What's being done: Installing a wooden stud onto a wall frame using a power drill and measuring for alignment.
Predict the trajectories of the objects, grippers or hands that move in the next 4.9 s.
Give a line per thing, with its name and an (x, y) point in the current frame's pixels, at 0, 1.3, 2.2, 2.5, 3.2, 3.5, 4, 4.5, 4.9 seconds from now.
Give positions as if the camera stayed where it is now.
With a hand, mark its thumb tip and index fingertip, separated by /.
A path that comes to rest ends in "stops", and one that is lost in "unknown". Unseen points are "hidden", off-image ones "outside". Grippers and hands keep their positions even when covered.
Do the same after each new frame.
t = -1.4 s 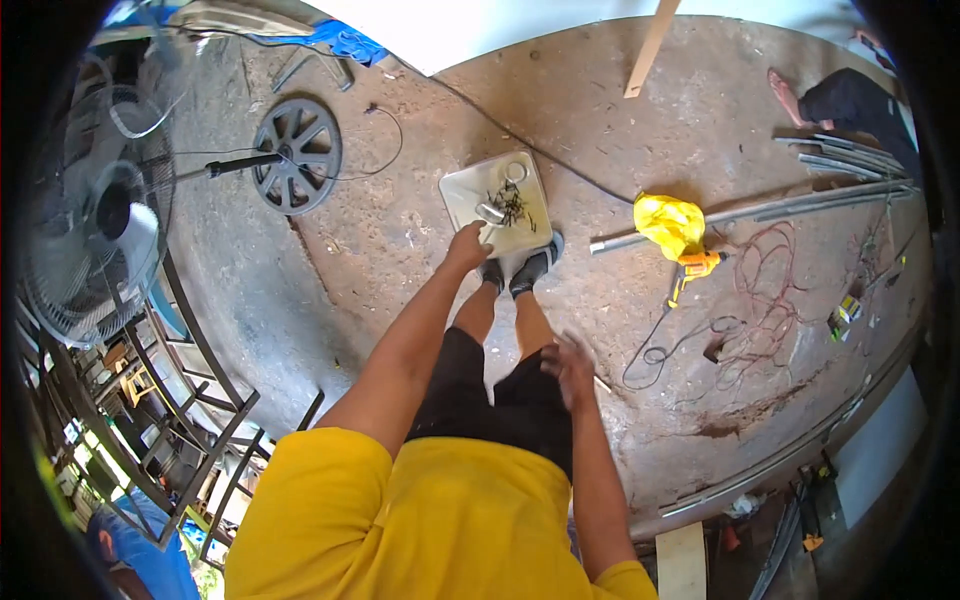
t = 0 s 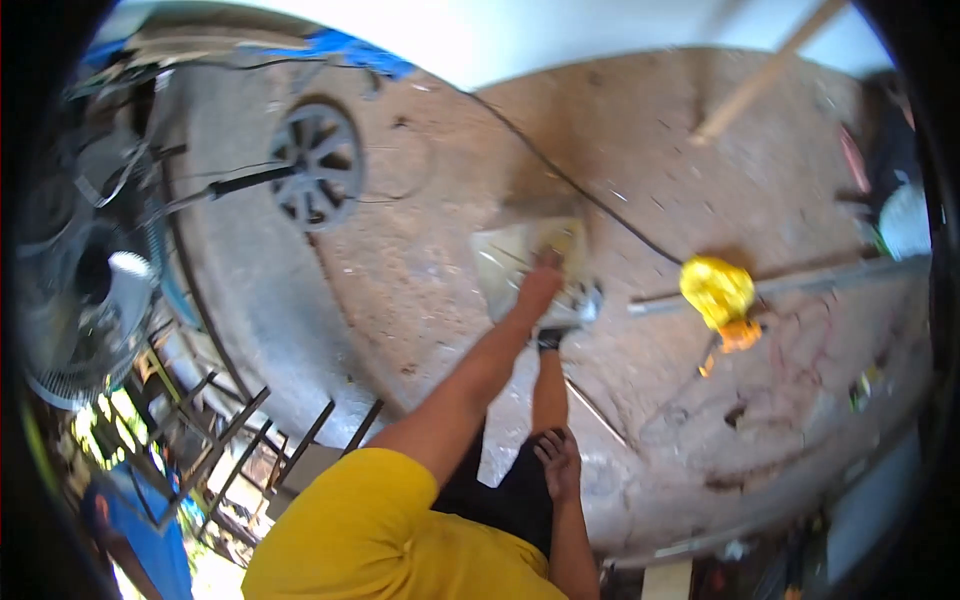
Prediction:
bunch of black screws: (571, 299) (571, 299) (599, 331) (620, 366) (601, 325) (606, 323) (607, 340) (597, 337) (603, 333)
left hand: (555, 279)/(555, 269) (567, 291)/(575, 282) (570, 305)/(571, 289) (594, 305)/(597, 287) (584, 302)/(589, 294) (564, 300)/(570, 283) (565, 301)/(574, 290) (562, 294)/(567, 288) (589, 334)/(593, 323)
right hand: (574, 442)/(565, 429) (609, 338)/(596, 346) (606, 313)/(596, 323) (628, 348)/(618, 358) (611, 315)/(599, 314) (616, 309)/(605, 317) (614, 325)/(602, 332) (600, 322)/(589, 327) (609, 317)/(596, 320)

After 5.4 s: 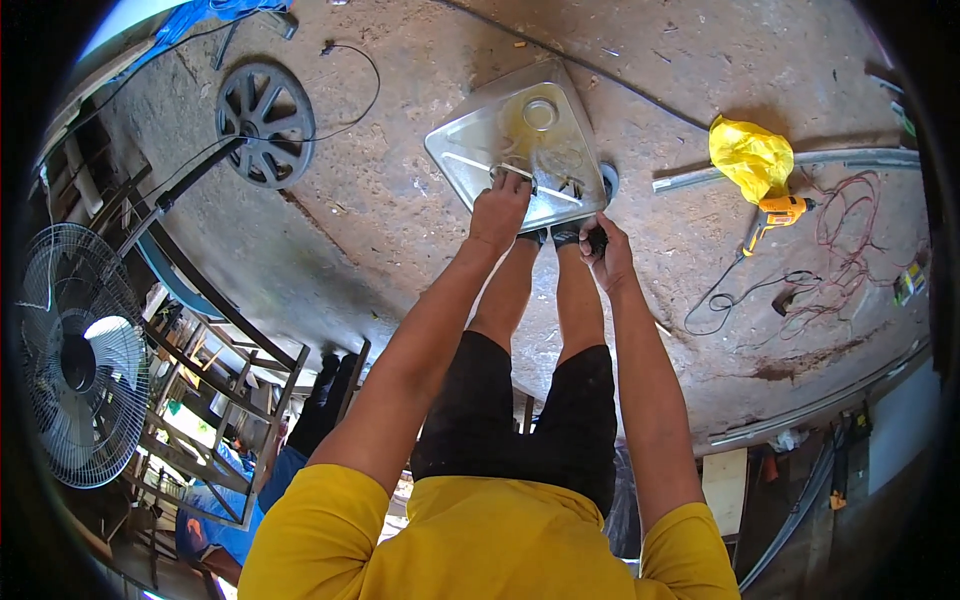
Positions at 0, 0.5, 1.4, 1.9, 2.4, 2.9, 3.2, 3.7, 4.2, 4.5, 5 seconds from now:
bunch of black screws: (595, 238) (576, 236) (640, 248) (618, 299) (585, 324) (584, 323) (588, 295) (593, 255) (582, 342) (571, 396) (683, 491)
left hand: (523, 197)/(522, 189) (518, 196)/(518, 186) (577, 193)/(565, 182) (555, 197)/(555, 184) (552, 198)/(551, 184) (558, 200)/(560, 189) (552, 199)/(554, 190) (562, 236)/(559, 225) (536, 221)/(527, 220) (479, 300)/(480, 285) (579, 599)/(614, 556)
right hand: (604, 212)/(593, 227) (584, 212)/(572, 225) (647, 225)/(634, 239) (630, 278)/(617, 290) (596, 303)/(584, 315) (595, 299)/(582, 313) (600, 271)/(586, 284) (600, 229)/(589, 246) (583, 314)/(580, 334) (580, 362)/(569, 384) (730, 480)/(706, 487)

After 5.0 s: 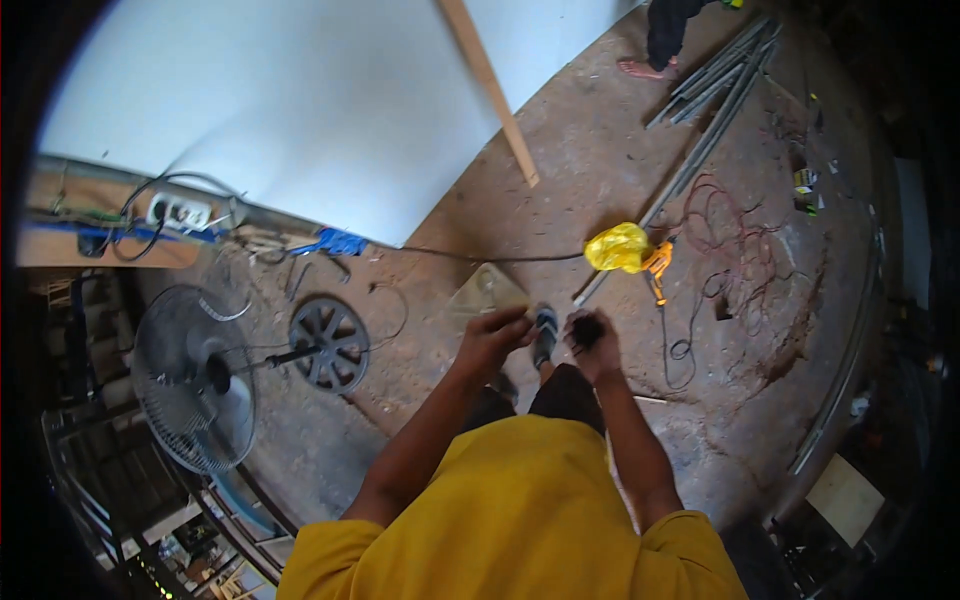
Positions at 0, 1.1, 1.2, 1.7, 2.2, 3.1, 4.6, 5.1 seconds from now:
bunch of black screws: (585, 331) (708, 359) (717, 354) (702, 352) hidden hidden (687, 171) (680, 155)
long wooden strip: (486, 82) (486, 82) (486, 82) (486, 82) (486, 82) (486, 82) outside outside
left hand: (520, 324)/(524, 312) (493, 374)/(491, 372) (503, 380)/(500, 377) (536, 330)/(531, 327) (508, 224)/(506, 224) (520, 178)/(525, 184) (379, 15)/(378, 20) (376, 31)/(373, 39)
right hand: (599, 310)/(583, 315) (709, 338)/(708, 354) (718, 333)/(717, 349) (701, 329)/(704, 347) (688, 256)/(693, 272) (683, 109)/(687, 119) (684, 143)/(686, 152) (678, 133)/(679, 140)

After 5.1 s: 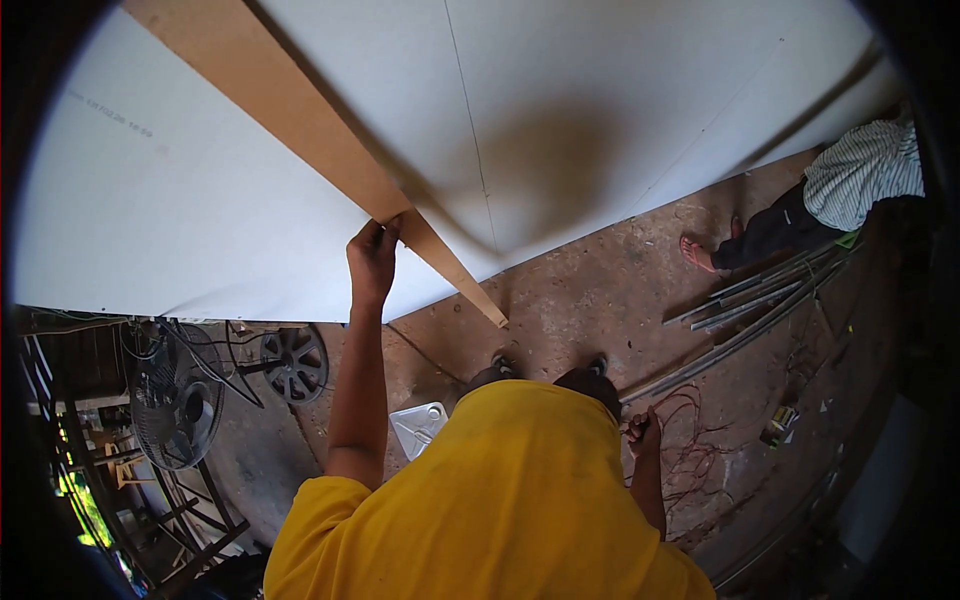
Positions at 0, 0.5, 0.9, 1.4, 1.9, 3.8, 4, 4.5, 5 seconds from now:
bunch of black screws: (636, 430) (672, 409) (697, 393) (690, 423) (701, 392) hidden hidden hidden hidden
long wooden strip: (318, 135) (353, 151) (353, 151) (353, 151) (353, 151) hidden hidden hidden hidden
single black screw: (389, 226) (461, 291) (464, 220) (450, 211) (467, 219) hidden hidden (851, 305) (791, 301)
left hand: (401, 225)/(398, 222) (465, 286)/(460, 289) (472, 217)/(463, 223) (458, 207)/(444, 222) (474, 221)/(465, 236) (700, 294)/(700, 293) (773, 309)/(773, 309) (851, 312)/(856, 310) (792, 310)/(790, 307)
right hand: (653, 407)/(645, 419) (656, 398)/(650, 409) (706, 371)/(702, 381) (699, 400)/(697, 410) (710, 370)/(707, 382) (658, 473)/(648, 479) (653, 472)/(642, 477) (676, 461)/(665, 463) unknown

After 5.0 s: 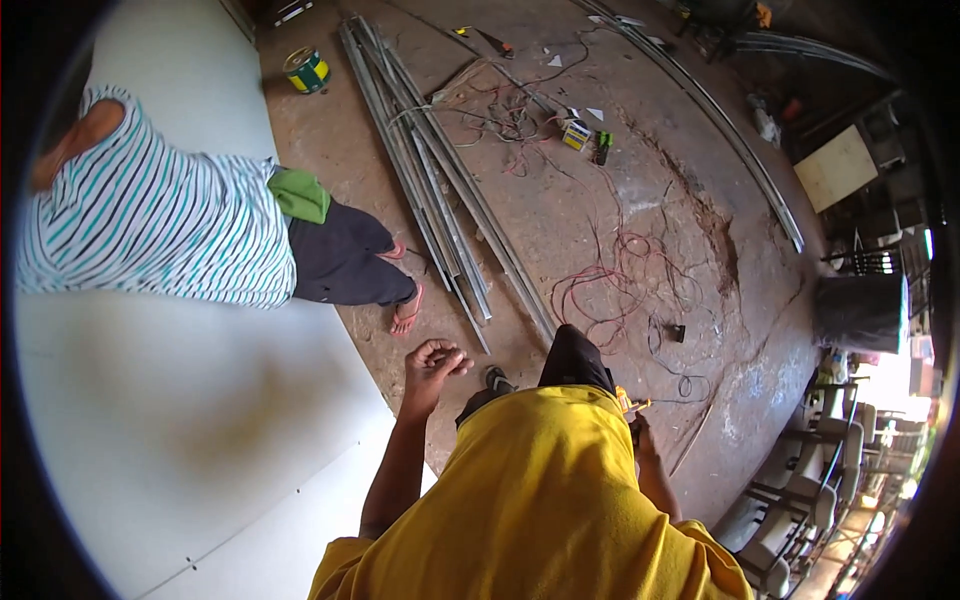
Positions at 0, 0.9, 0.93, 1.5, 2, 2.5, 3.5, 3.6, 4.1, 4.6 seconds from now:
bunch of black screws: hidden (691, 320) (698, 309) (725, 251) (763, 202) (787, 167) (792, 157) (804, 154) (824, 132) (814, 133)
left hand: (458, 353)/(454, 349) (504, 293)/(502, 291) (516, 279)/(514, 277) (574, 173)/(574, 174) (688, 59)/(688, 59) (676, 95)/(677, 98) (740, 73)/(740, 74) (744, 77)/(743, 78) (757, 80)/(756, 82) (775, 72)/(773, 72)

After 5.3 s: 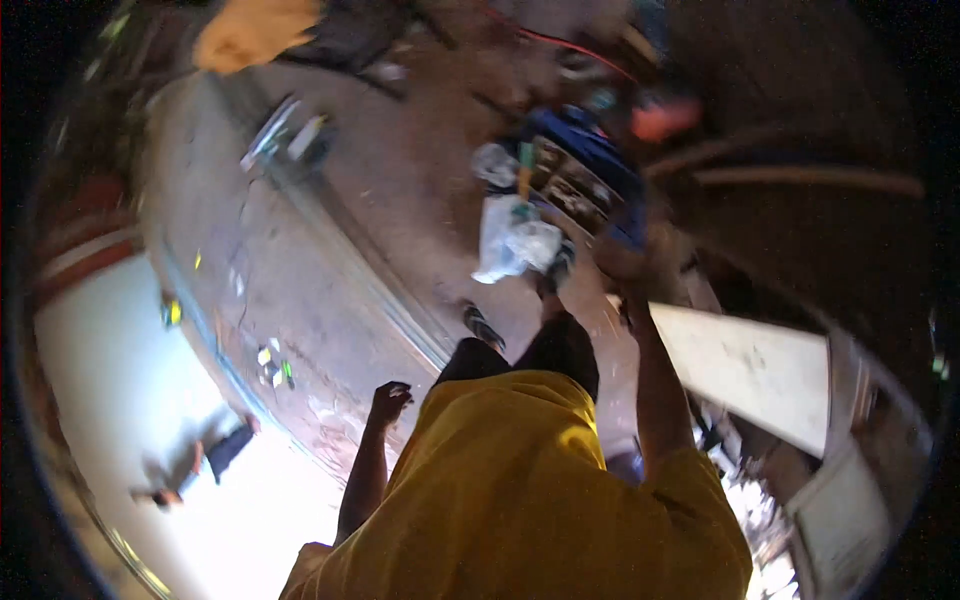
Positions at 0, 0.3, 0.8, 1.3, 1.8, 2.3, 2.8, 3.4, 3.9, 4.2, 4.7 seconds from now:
bunch of black screws: hidden hidden hidden hidden (361, 259) (328, 292) hidden hidden hidden (202, 297) hidden
single black screw: hidden hidden hidden hidden hidden hidden hidden (210, 447) (219, 453) (224, 456) (233, 461)
left hand: (409, 394)/(409, 388) (439, 403)/(439, 397) (428, 435)/(426, 430) (461, 421)/(459, 416) (428, 414)/(428, 411) (352, 418)/(351, 416) (246, 425)/(248, 420) (207, 445)/(208, 443) (212, 450)/(213, 449) (222, 452)/(224, 451) (230, 459)/(230, 458)
right hand: (625, 286)/(624, 302) (610, 284)/(618, 298) (492, 254)/(499, 270) (410, 265)/(420, 271) (345, 257)/(350, 261) (314, 279)/(317, 290) (260, 280)/(262, 286) (214, 286)/(217, 290) unknown

